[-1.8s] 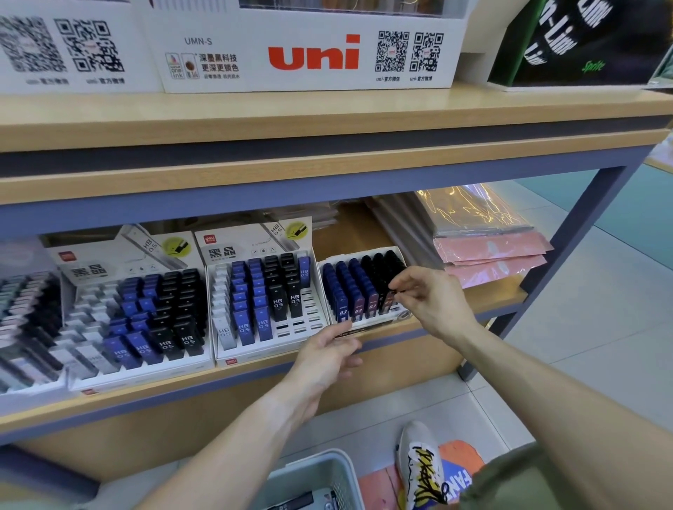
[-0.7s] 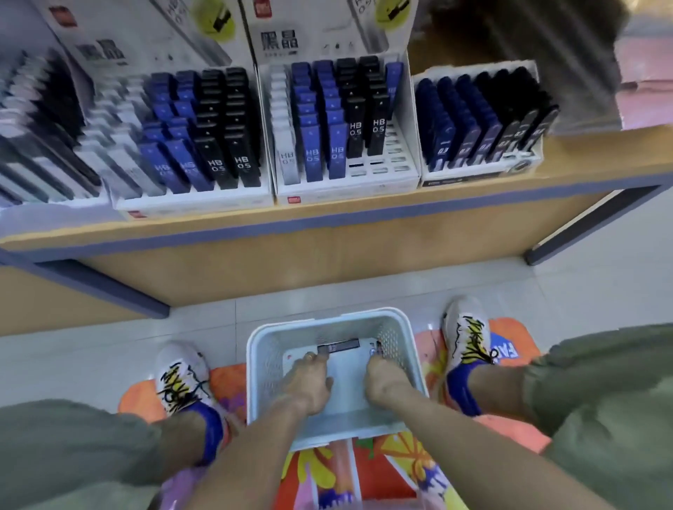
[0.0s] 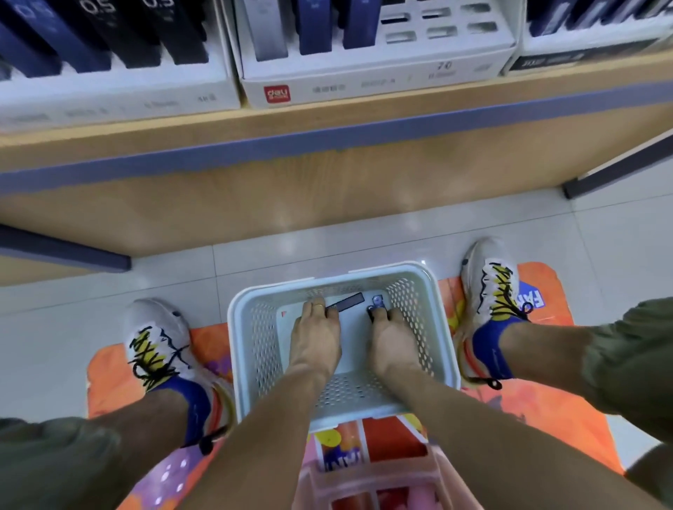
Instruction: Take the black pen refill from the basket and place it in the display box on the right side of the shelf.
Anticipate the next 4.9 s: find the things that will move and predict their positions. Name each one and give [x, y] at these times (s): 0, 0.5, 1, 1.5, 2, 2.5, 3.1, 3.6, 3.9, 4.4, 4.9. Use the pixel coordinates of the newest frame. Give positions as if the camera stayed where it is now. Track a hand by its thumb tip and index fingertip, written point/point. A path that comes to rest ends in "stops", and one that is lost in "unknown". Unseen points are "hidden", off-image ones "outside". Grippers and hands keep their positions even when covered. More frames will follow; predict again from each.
flat black HB 0.5 refill case: [345, 304] [344, 316] [310, 317] [328, 319] [336, 297] outside outside outside outside outside outside
black round-tipped refill tube: [379, 305] [352, 337] [344, 336] [349, 333] [363, 316] [627, 28] outside outside outside outside outside
black round-tipped refill tube: [371, 312] [371, 312] [336, 345] [340, 342] [348, 324] [402, 54] outside outside outside outside outside
left hand: [326, 327]/[326, 306] [327, 331]/[324, 308] [314, 333]/[299, 331] [326, 342]/[333, 338] [348, 304]/[345, 317] outside/[426, 17] outside outside outside outside outside
right hand: [384, 339]/[380, 303] [343, 350]/[366, 328] [344, 345]/[354, 339] [340, 352]/[346, 345] [347, 323]/[362, 319] [639, 51]/outside unknown

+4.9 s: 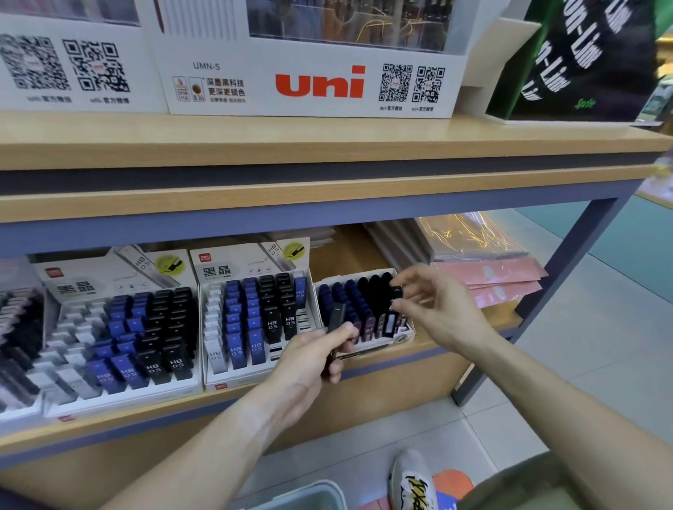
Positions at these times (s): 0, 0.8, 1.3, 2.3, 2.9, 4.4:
flat black HB 0.5 refill case: [334, 326] [333, 342] [332, 342] [268, 372] [284, 360] [271, 332]
black round-tipped refill tube: [391, 313] [408, 314] [407, 315] hidden hidden hidden
left hand: [351, 327]/[358, 337] [338, 337]/[355, 340] [333, 345]/[343, 337] [265, 348]/[265, 339] [287, 397]/[279, 388] [263, 362]/[264, 351]
right hand: [395, 303]/[395, 289] [419, 317]/[412, 305] [421, 305]/[415, 292] [268, 338]/[264, 318] [288, 334]/[287, 320] [281, 323]/[276, 313]

